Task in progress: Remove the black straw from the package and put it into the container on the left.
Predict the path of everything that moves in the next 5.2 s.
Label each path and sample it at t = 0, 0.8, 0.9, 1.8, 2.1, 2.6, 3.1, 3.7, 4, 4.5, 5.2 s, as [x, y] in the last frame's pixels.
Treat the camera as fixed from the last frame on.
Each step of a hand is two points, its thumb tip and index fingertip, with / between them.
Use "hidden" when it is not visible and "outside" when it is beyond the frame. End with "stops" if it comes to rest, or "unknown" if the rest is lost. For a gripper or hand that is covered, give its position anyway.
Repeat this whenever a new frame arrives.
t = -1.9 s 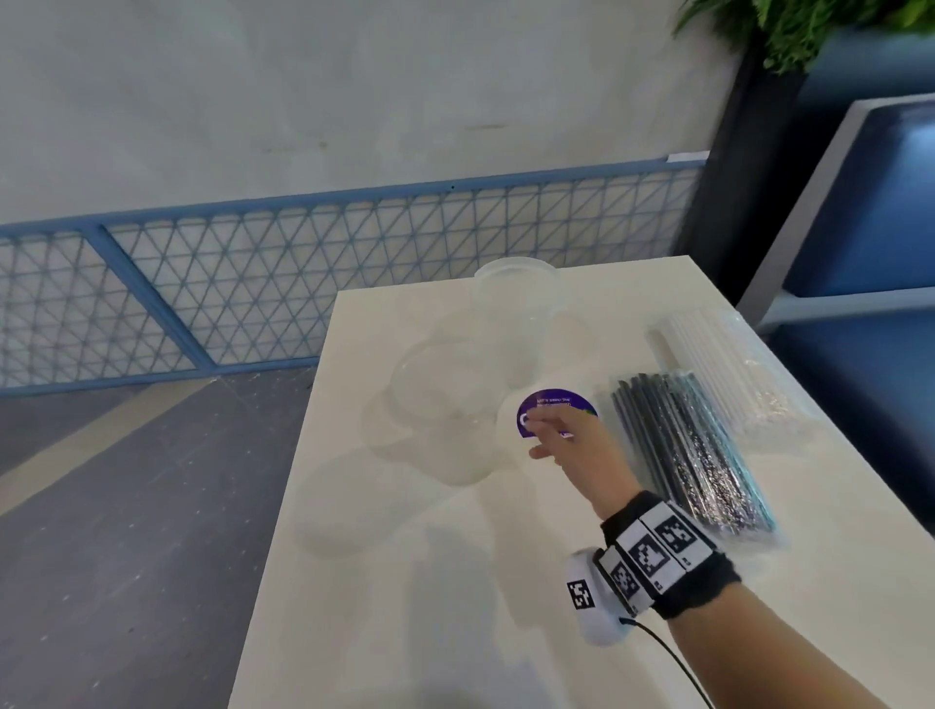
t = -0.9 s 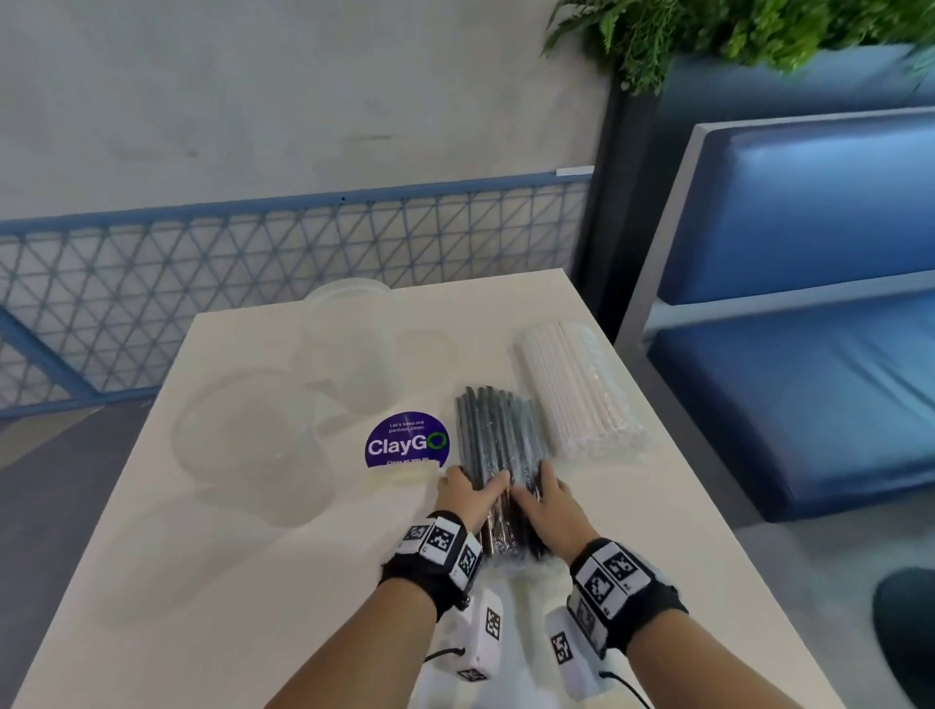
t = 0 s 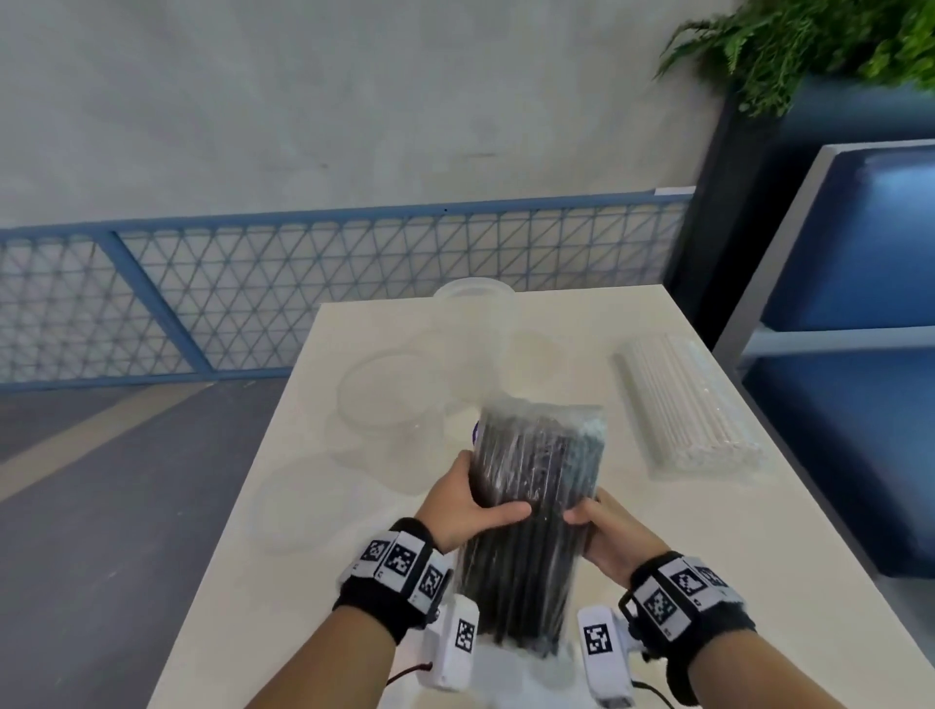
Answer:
clear plastic package of black straws: [530, 523] [489, 539] [491, 542] [490, 528] [479, 516] [441, 514] [443, 506] [446, 503] [436, 503] [404, 503] [340, 505]
bunch of wrapped black straws: hidden hidden hidden hidden hidden hidden hidden [495, 391] [492, 386] [447, 360] [411, 284]
left hand: [533, 508]/[496, 457] [501, 524]/[477, 456] [504, 529]/[482, 459] [504, 527]/[482, 451] [487, 539]/[467, 449] [455, 534]/[438, 449] [454, 527]/[435, 457] [461, 523]/[435, 439] [450, 523]/[429, 447] [416, 527]/[394, 449] [358, 517]/[335, 464]
right hand: [560, 522]/[529, 487] [553, 446]/[547, 439] [556, 435]/[549, 436] [560, 366]/[570, 357] [515, 415]/[502, 372] [464, 465]/[447, 436] [486, 412]/[476, 413] [464, 405]/[487, 384] [461, 368]/[464, 372] [405, 374]/[409, 376] [360, 321]/[364, 317]

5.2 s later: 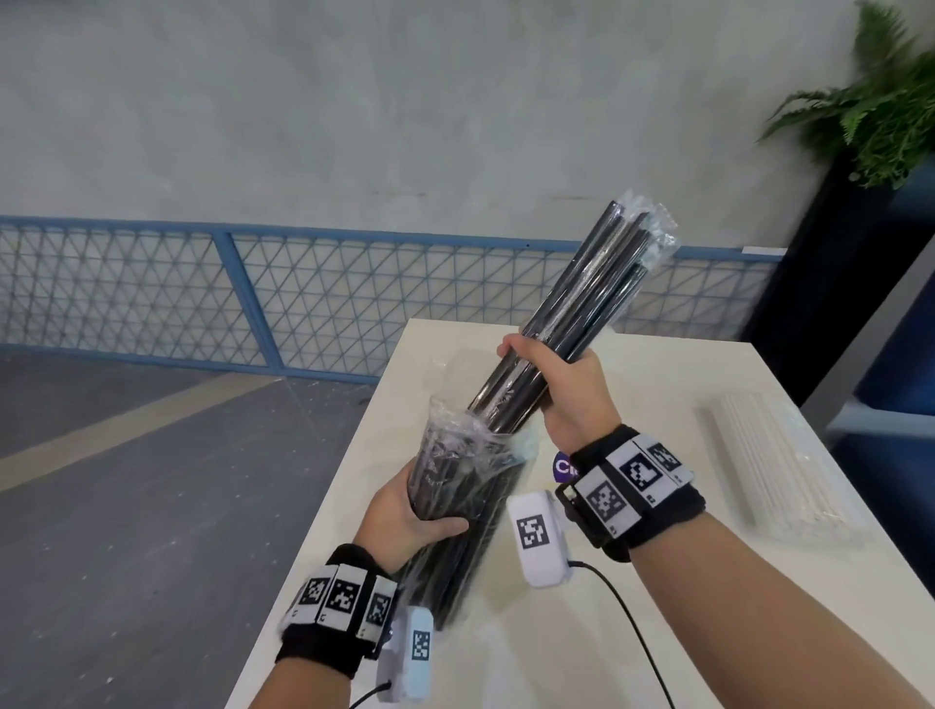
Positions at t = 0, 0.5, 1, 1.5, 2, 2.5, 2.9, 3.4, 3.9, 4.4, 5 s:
clear plastic package of black straws: [459, 509] [387, 478] [406, 464] [440, 470] [466, 487] [463, 498] [477, 502] [476, 507] [482, 502] [481, 511] [462, 503]
bunch of wrapped black straws: [570, 314] [624, 264] [530, 392] [565, 423] [564, 411] stops
bunch of wrapped black straws: hidden hidden hidden hidden hidden hidden [487, 427] [494, 421] [527, 388] [543, 369] [613, 336]
left hand: [468, 524]/[452, 470] [399, 487]/[379, 459] [420, 479]/[397, 448] [451, 486]/[428, 450] [469, 522]/[457, 464] [484, 530]/[477, 470] [484, 509]/[477, 477] [493, 512]/[479, 469] [495, 516]/[477, 477] [495, 499]/[482, 476] [469, 486]/[465, 469]
right hand: [509, 341]/[515, 338] [557, 280]/[567, 282] [501, 397]/[527, 396] [561, 434]/[589, 422] [473, 462]/[451, 411] [445, 474]/[439, 449] [472, 402]/[469, 384] [459, 416]/[511, 373] [505, 356]/[515, 338] [504, 367]/[514, 356] [569, 320]/[585, 317]

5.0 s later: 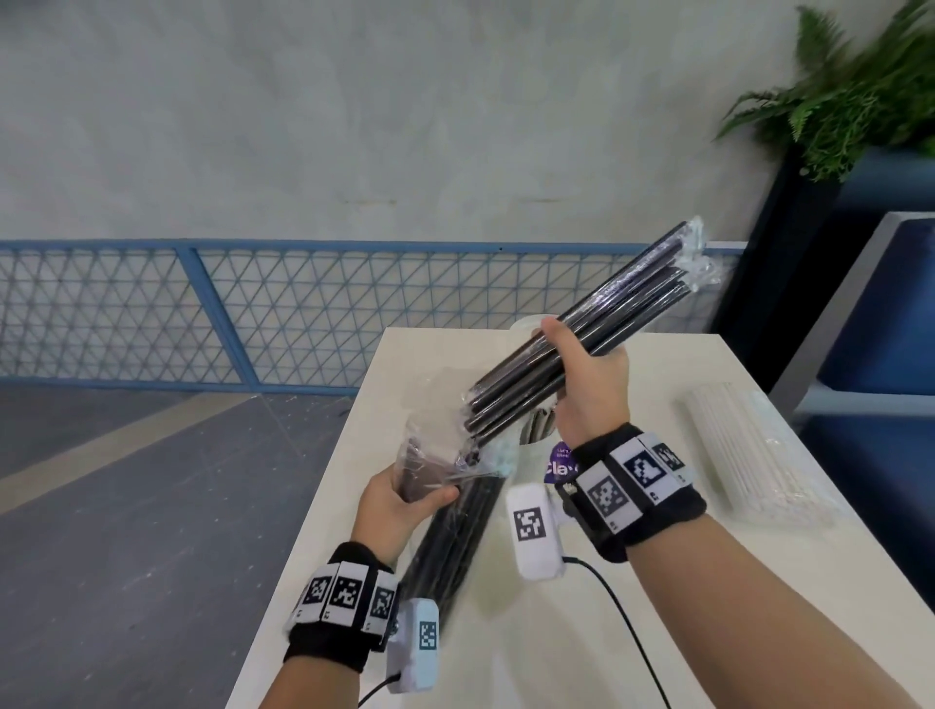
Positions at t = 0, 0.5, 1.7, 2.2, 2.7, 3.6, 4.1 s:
clear plastic package of black straws: [446, 512] [423, 502] [456, 498] [456, 512] [457, 512] [466, 526] [459, 510]
bunch of wrapped black straws: [584, 336] [606, 311] [546, 396] [546, 396] [546, 396] [546, 396] hidden
left hand: [452, 494]/[447, 477] [421, 479]/[414, 468] [459, 492]/[443, 462] [486, 521]/[451, 466] [483, 528]/[452, 468] [485, 522]/[457, 473] [481, 513]/[461, 472]
right hand: [541, 322]/[556, 319] [560, 312]/[588, 302] [504, 407]/[510, 382] [497, 457]/[458, 429] [473, 489]/[483, 433] [461, 491]/[466, 465] [511, 382]/[511, 380]

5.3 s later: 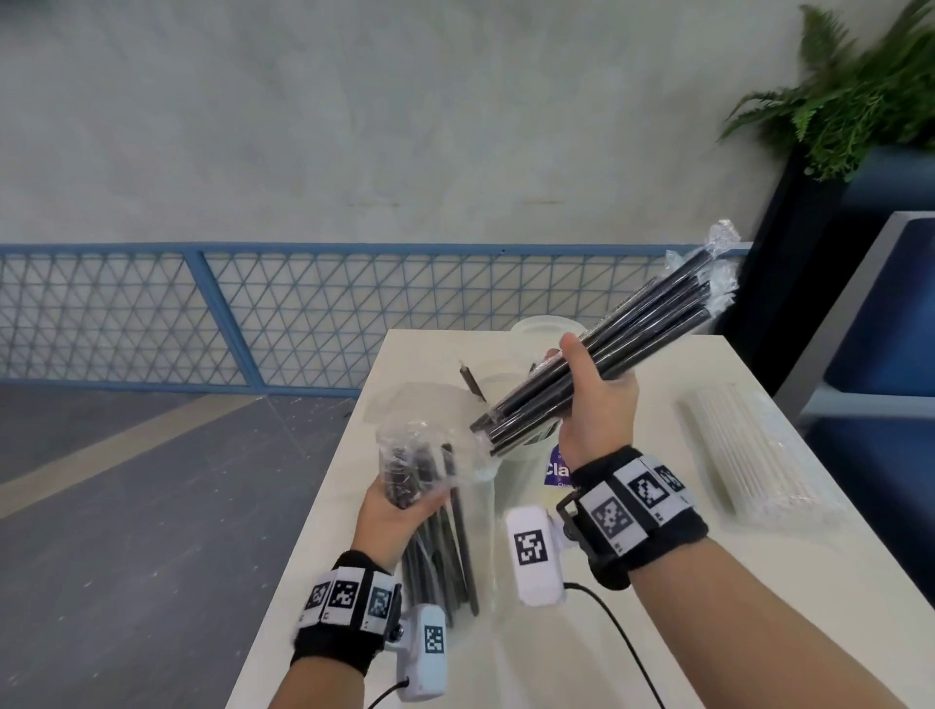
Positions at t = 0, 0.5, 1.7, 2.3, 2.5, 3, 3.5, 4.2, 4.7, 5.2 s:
clear plastic package of black straws: [434, 504] [428, 499] [439, 503] [439, 496] [444, 501] [463, 517] [464, 519] [477, 505] [444, 495] [420, 489]
bunch of wrapped black straws: [602, 351] [555, 342] [502, 396] [517, 408] hidden hidden hidden hidden hidden hidden
bunch of wrapped black straws: hidden hidden hidden hidden hidden [464, 514] [467, 514] [519, 446] [602, 353] [541, 376]
left hand: [451, 491]/[437, 469] [440, 480]/[428, 463] [446, 483]/[432, 462] [445, 495]/[429, 468] [460, 497]/[437, 465] [496, 556]/[466, 467] [491, 558]/[489, 517] [492, 530]/[482, 535] [454, 502]/[456, 506] [420, 474]/[447, 491]
right hand: [560, 338]/[574, 341] [517, 358]/[535, 347] [477, 418]/[512, 354] [517, 358]/[558, 317] [499, 408]/[493, 402] [428, 523]/[443, 467] [431, 526]/[446, 481] [478, 432]/[501, 404] [576, 317]/[589, 312] [506, 377]/[516, 363]

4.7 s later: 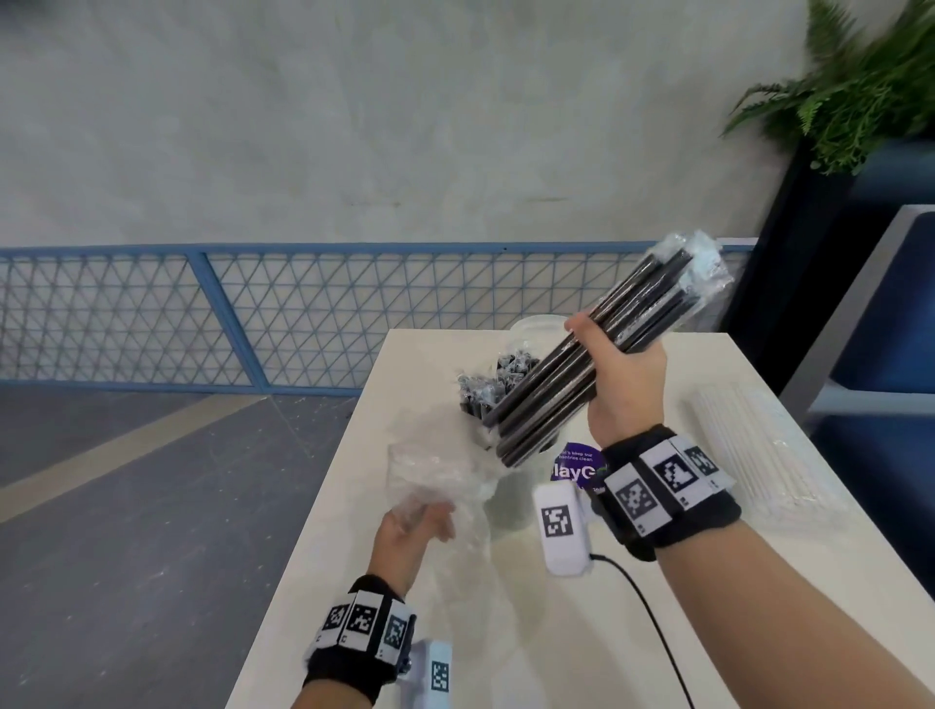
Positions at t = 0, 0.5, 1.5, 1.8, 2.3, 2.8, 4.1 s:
clear plastic package of black straws: [441, 497] [417, 491] [452, 525] [484, 570] [472, 566] [478, 602] [459, 599]
bunch of wrapped black straws: [599, 354] [539, 377] [521, 408] stops
left hand: [451, 505]/[453, 508] [416, 477]/[444, 494] [433, 514]/[421, 510] [433, 530]/[388, 487] [376, 522]/[376, 544] [453, 554]/[459, 497] [483, 503]/[434, 385]
right hand: [572, 317]/[586, 312] [502, 379]/[514, 364] [551, 542]/[563, 512] [550, 562]/[551, 522] [532, 556]/[553, 493] [519, 626]/[528, 552] [515, 503]/[576, 414]

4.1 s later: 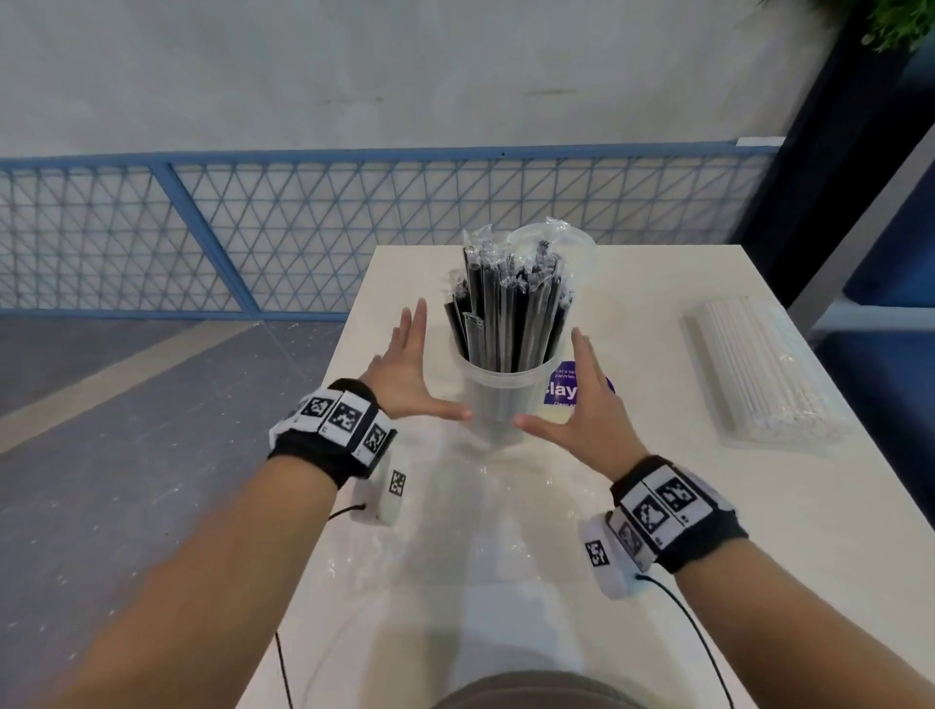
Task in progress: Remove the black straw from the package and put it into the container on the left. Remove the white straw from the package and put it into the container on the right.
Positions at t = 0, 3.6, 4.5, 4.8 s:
package of white straws: [761, 368] [761, 368] [771, 373] [880, 347]
left hand: [475, 421]/[421, 300] [648, 528]/[642, 541] [779, 404]/[737, 395] [812, 434]/[799, 379]
right hand: [508, 420]/[575, 328] [800, 377]/[785, 365] [789, 415]/[813, 404] [846, 350]/[853, 354]

